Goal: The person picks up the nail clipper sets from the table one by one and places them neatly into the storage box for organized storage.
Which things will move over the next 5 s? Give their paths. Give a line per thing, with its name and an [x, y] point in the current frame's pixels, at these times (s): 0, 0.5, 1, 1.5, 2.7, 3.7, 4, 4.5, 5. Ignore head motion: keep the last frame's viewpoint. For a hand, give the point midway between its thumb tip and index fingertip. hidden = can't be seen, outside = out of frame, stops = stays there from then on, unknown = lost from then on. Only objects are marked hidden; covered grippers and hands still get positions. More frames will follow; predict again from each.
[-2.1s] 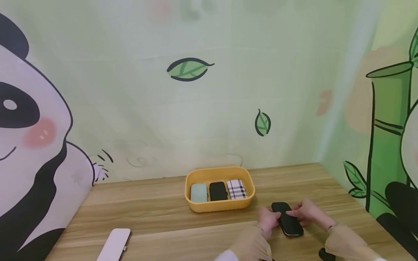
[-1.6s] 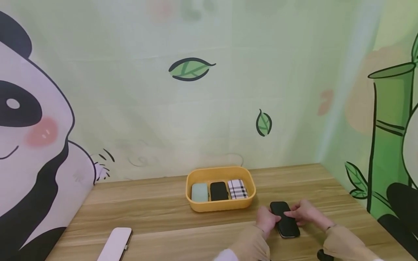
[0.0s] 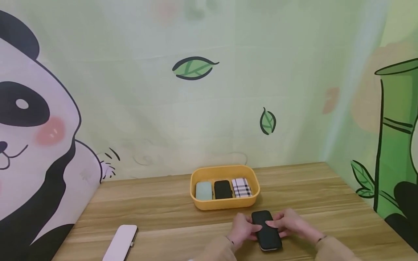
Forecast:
large black nail clipper case: [266, 230] [256, 232] [246, 234] [237, 236] [226, 221] [223, 200] [223, 198] [220, 193] [216, 187]
left hand: [253, 218] [243, 220] [234, 223] [226, 224] [216, 210] [214, 190] [213, 187] [210, 183] [206, 179]
right hand: [259, 216] [251, 218] [242, 220] [235, 222] [225, 209] [224, 190] [224, 188] [221, 183] [218, 179]

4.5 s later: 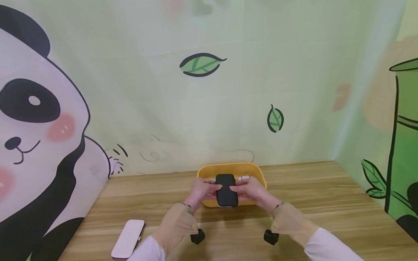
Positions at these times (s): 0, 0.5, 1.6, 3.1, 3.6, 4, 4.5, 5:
large black nail clipper case: [227, 190] [222, 185] [220, 181] [219, 180] [215, 183] [213, 185] [210, 186] [210, 187]
left hand: [216, 180] [213, 176] [202, 173] [197, 178] stops
right hand: [228, 181] [224, 176] [223, 173] [221, 173] [217, 176] [214, 179] [213, 181] [212, 184]

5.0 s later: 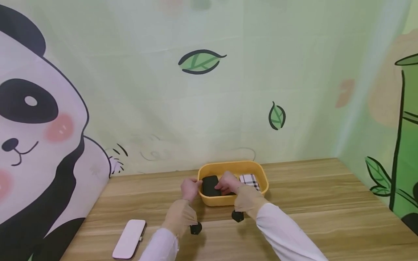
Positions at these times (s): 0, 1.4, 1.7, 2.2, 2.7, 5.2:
left hand: [200, 177] [200, 178] [200, 178] [191, 180] [164, 188] unknown
right hand: [213, 182] [216, 179] [218, 175] [216, 173] [196, 189] [161, 223]

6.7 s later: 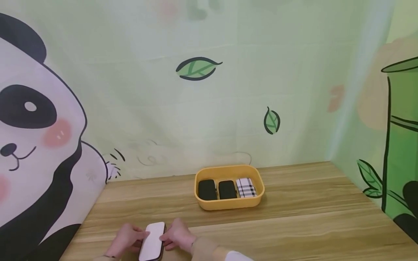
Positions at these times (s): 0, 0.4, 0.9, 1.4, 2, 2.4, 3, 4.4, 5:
pale pink nail clipper case: [152, 241] [157, 241] [160, 238] [164, 235] [178, 222] [190, 216] [204, 212] [224, 207] [226, 203]
left hand: [150, 227] [154, 227] [157, 224] [160, 220] [172, 208] [182, 203] [195, 202] [213, 197] [214, 193]
right hand: [162, 230] [166, 229] [170, 227] [174, 224] [185, 212] [194, 204] [207, 200] [226, 197] [228, 194]

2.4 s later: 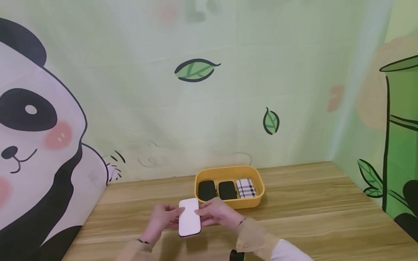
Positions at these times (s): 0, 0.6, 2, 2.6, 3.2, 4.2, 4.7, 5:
pale pink nail clipper case: [189, 217] [203, 213] [224, 208] [226, 204] [229, 196] [233, 189] [232, 186] [232, 186]
left hand: [182, 204] [195, 203] [213, 198] [214, 194] [203, 187] [194, 183] stops
right hand: [194, 205] [207, 201] [226, 198] [228, 194] [232, 187] [234, 181] stops

